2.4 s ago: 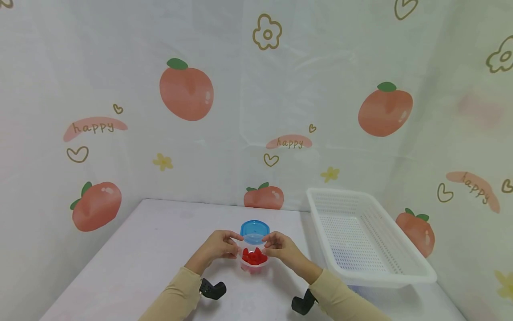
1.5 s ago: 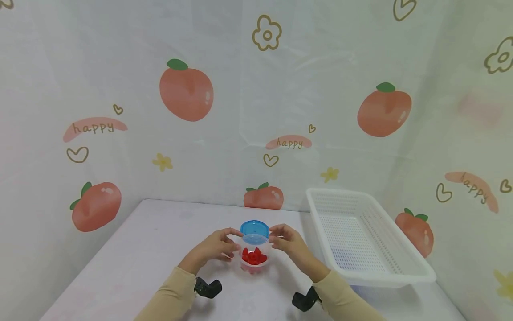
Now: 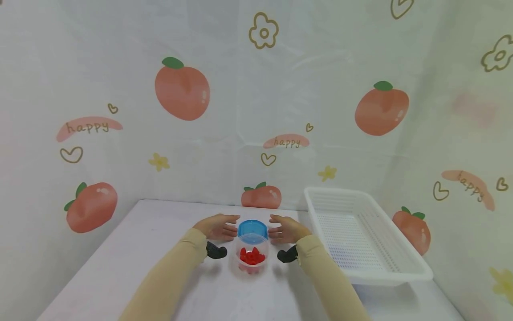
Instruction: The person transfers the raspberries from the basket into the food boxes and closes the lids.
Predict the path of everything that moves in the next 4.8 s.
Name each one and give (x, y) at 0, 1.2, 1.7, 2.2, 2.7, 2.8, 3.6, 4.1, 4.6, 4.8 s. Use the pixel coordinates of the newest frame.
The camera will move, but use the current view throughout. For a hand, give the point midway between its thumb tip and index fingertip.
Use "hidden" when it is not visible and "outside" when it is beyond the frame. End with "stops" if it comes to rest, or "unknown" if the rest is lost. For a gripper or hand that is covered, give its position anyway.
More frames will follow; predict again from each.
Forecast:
round blue plastic lid: (252, 231) (256, 226) (254, 217) (253, 214) (255, 209) (255, 209) (254, 211) (254, 215) (253, 220) (253, 224)
left hand: (235, 223) (240, 220) (239, 217) (238, 214) (238, 209) (238, 208) (239, 213) (236, 214) (236, 217) (235, 220)
right hand: (268, 221) (267, 227) (266, 218) (264, 216) (269, 209) (270, 208) (266, 213) (266, 216) (266, 219) (265, 223)

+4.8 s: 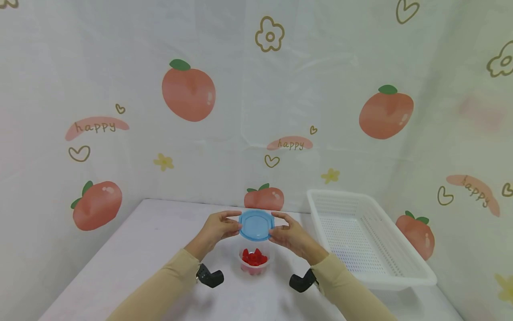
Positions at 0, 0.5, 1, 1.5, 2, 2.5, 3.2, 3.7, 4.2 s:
round blue plastic lid: (256, 225) (257, 234) (257, 243) (256, 247) stops
left hand: (239, 221) (239, 229) (239, 237) (238, 243) stops
right hand: (268, 224) (268, 232) (268, 241) (267, 247) (267, 249) (266, 249) (267, 246) stops

